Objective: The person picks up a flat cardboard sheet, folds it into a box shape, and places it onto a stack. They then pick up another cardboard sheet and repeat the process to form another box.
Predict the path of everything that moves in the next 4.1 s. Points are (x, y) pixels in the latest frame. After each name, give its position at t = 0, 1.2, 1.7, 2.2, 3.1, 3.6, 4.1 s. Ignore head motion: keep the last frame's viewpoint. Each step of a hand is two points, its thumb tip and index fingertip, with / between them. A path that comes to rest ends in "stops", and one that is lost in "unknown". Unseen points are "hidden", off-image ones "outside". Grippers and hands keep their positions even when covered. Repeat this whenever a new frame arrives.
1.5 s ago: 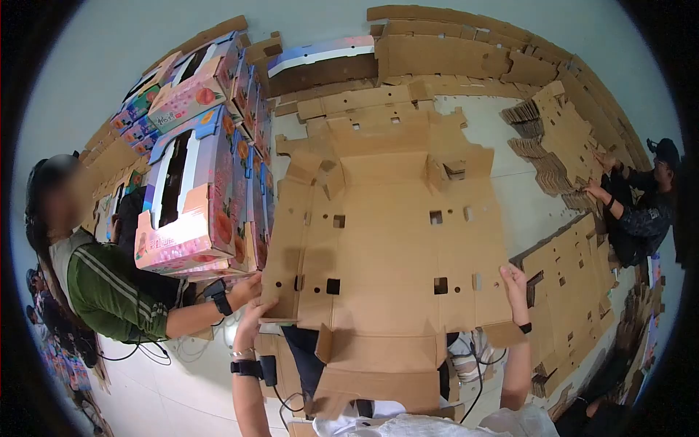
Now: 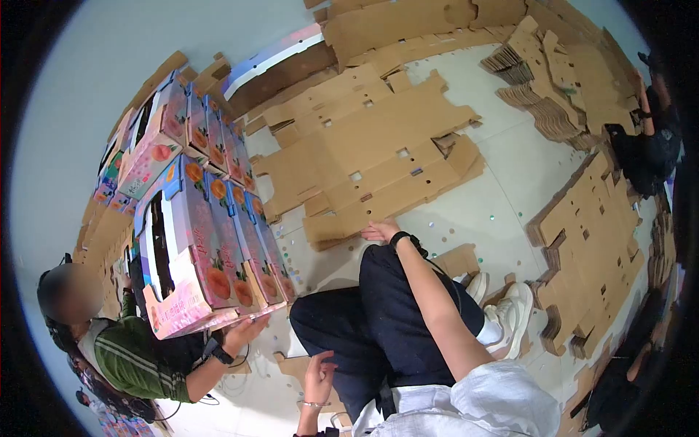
unfolded brown cardboard box: (364, 151) (316, 183) stops
pink and blue peach carton: (180, 249) (180, 249) (180, 255) (274, 295) (388, 330) (372, 320) (373, 319)
left hand: (330, 371)/(330, 357) (172, 314)/(158, 297) (179, 282)/(178, 299) (319, 383)/(298, 389) (304, 355)/(303, 327) (307, 337)/(297, 324) (309, 323)/(289, 313)
right hand: (368, 220)/(365, 222) (429, 219)/(417, 223) (410, 265)/(400, 266) (309, 286)/(326, 237) (387, 278)/(385, 264) (370, 263)/(372, 252) (368, 260)/(381, 261)

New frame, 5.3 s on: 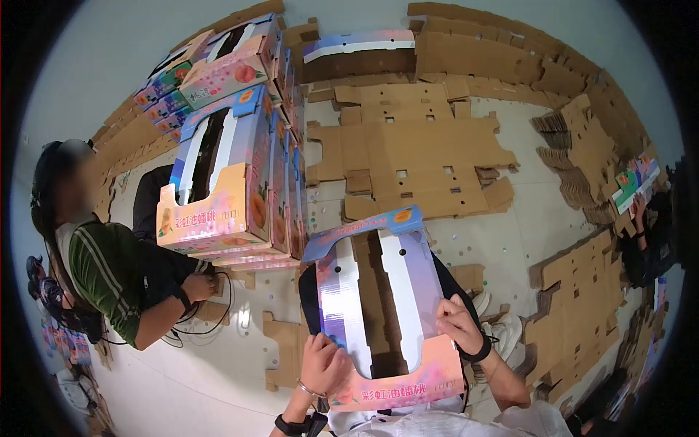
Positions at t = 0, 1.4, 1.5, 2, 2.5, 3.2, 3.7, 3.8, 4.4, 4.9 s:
pink and blue peach carton: (380, 308) (444, 264) (454, 247) (415, 135) (422, 146) (422, 146) (415, 148) stops
left hand: (341, 353)/(335, 353) (318, 355)/(326, 335) (322, 329)/(334, 305) (317, 262)/(323, 238) (335, 309)/(340, 300) (335, 319)/(341, 313) (336, 320)/(342, 314) (334, 321)/(340, 315) (221, 194)/(213, 177) (222, 181)/(210, 201)
right hand: (436, 327)/(443, 332) (550, 297)/(549, 287) (561, 293)/(561, 283) (427, 213)/(426, 208) (409, 214)/(408, 214) (410, 209)/(409, 212) (408, 220)/(401, 231) (412, 224)/(404, 234) (414, 299)/(401, 291) (340, 354)/(333, 349)

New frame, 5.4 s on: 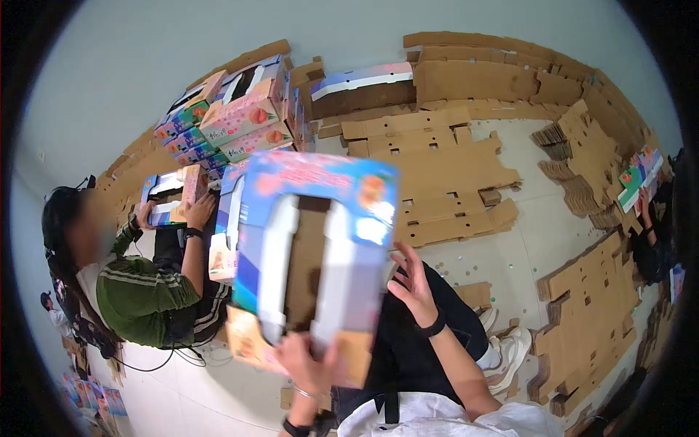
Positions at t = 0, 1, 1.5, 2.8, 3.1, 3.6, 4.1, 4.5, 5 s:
orange and blue peach carton: (311, 268) (391, 319) (387, 317) (382, 314) (393, 311) (420, 287) (434, 163) (421, 181) (421, 180)
left hand: (334, 342)/(312, 344) (339, 303)/(325, 288) (332, 293)/(322, 287) (334, 352)/(329, 346) (312, 379)/(303, 365) (315, 380)/(317, 359) (223, 165)/(224, 143) (371, 318)/(378, 310) (372, 320)/(379, 314)
right hand: (388, 286)/(402, 247) (418, 271)/(427, 265) (421, 268)/(428, 267) (431, 323)/(436, 318) (489, 306)/(487, 295) (531, 297)/(528, 288) (515, 237)/(510, 232) (411, 234)/(413, 234) (414, 235)/(416, 235)

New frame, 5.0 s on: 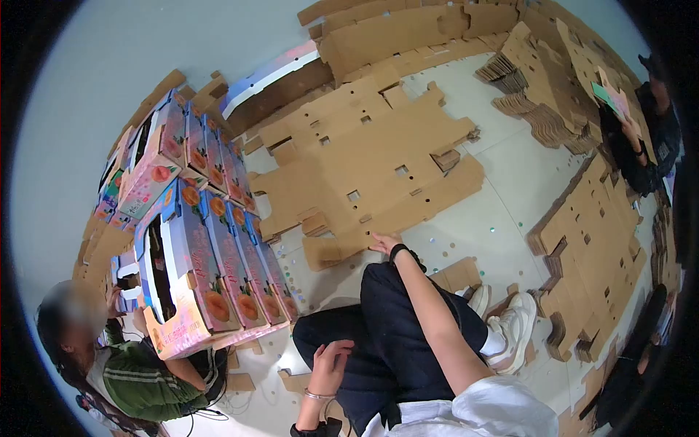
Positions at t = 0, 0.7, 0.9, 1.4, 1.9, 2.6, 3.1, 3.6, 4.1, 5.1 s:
orange and blue peach carton: (180, 271) (180, 271) (180, 271) (180, 271) (181, 270) (355, 356) (336, 339) (367, 342) (367, 337) (372, 350)
left hand: (344, 355)/(349, 347) (341, 373)/(342, 364) (330, 373)/(332, 365) (234, 365)/(230, 356) (177, 298)/(175, 303) (408, 426)/(388, 414) (302, 357)/(266, 341) (301, 352)/(295, 351) (306, 333)/(281, 321) (303, 354)/(290, 345)
right hand: (371, 232)/(374, 229) (374, 240)/(381, 253) (396, 239)/(396, 248) (389, 248)/(380, 231) (379, 271)/(379, 259) (375, 306)/(379, 293) (352, 300)/(357, 282) (362, 288)/(376, 288) (374, 284)/(387, 288) (418, 346)/(424, 349)

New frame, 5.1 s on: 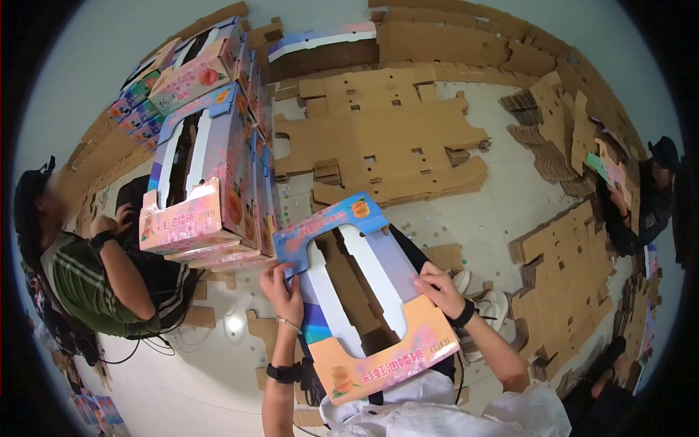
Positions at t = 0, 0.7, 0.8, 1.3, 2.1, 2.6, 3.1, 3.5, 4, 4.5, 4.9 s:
orange and blue peach carton: (358, 297) (346, 297) (347, 295) (351, 295) (347, 298) (341, 288) (333, 295) (329, 304) (306, 300) (314, 296) (318, 309)
left hand: (296, 279)/(288, 265) (295, 276)/(275, 254) (295, 279)/(273, 260) (388, 331)/(400, 296) (387, 331)/(399, 297) (326, 295)/(309, 266) (307, 304)/(297, 291) (310, 300)/(297, 288) (310, 301)/(302, 286) (317, 299)/(301, 286) (305, 300)/(297, 285)
right hand: (416, 285)/(419, 293) (415, 291)/(422, 308) (410, 298)/(418, 308) (409, 301)/(421, 307) (385, 233)/(388, 225) (401, 215)/(395, 193) (287, 271)/(277, 265) (280, 263)/(276, 258) (316, 325)/(321, 316) (290, 368)/(294, 354) (370, 293)/(369, 276)

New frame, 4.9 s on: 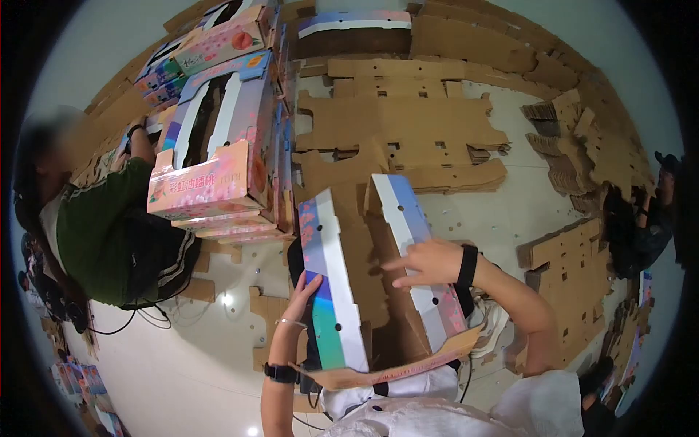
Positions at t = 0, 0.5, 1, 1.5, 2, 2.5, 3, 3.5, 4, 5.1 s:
orange and blue peach carton: (377, 284) (382, 262) (427, 203) (422, 84) (422, 114) (412, 116) stops
pink and blue peach carton: (215, 140) (215, 140) (215, 140) (215, 140) (215, 140) (215, 140) (216, 136) (325, 228) (385, 284) (363, 280)
left hand: (321, 279)/(312, 264) (308, 314)/(279, 268) (274, 266)/(268, 221) (296, 248)/(292, 227) (355, 292)/(365, 272) (297, 258)/(298, 236) (214, 145)/(206, 152) (328, 319)/(318, 317) (433, 358)/(415, 340) (307, 251)/(291, 237)
right hand: (397, 277)/(395, 260) (484, 252)/(488, 214) (538, 254)/(538, 245) (448, 157)/(448, 154) (410, 178)/(405, 182) (407, 190)/(401, 204) (358, 314)/(355, 313) (446, 223)/(447, 199) (413, 231)/(415, 195) (403, 208)/(406, 217)

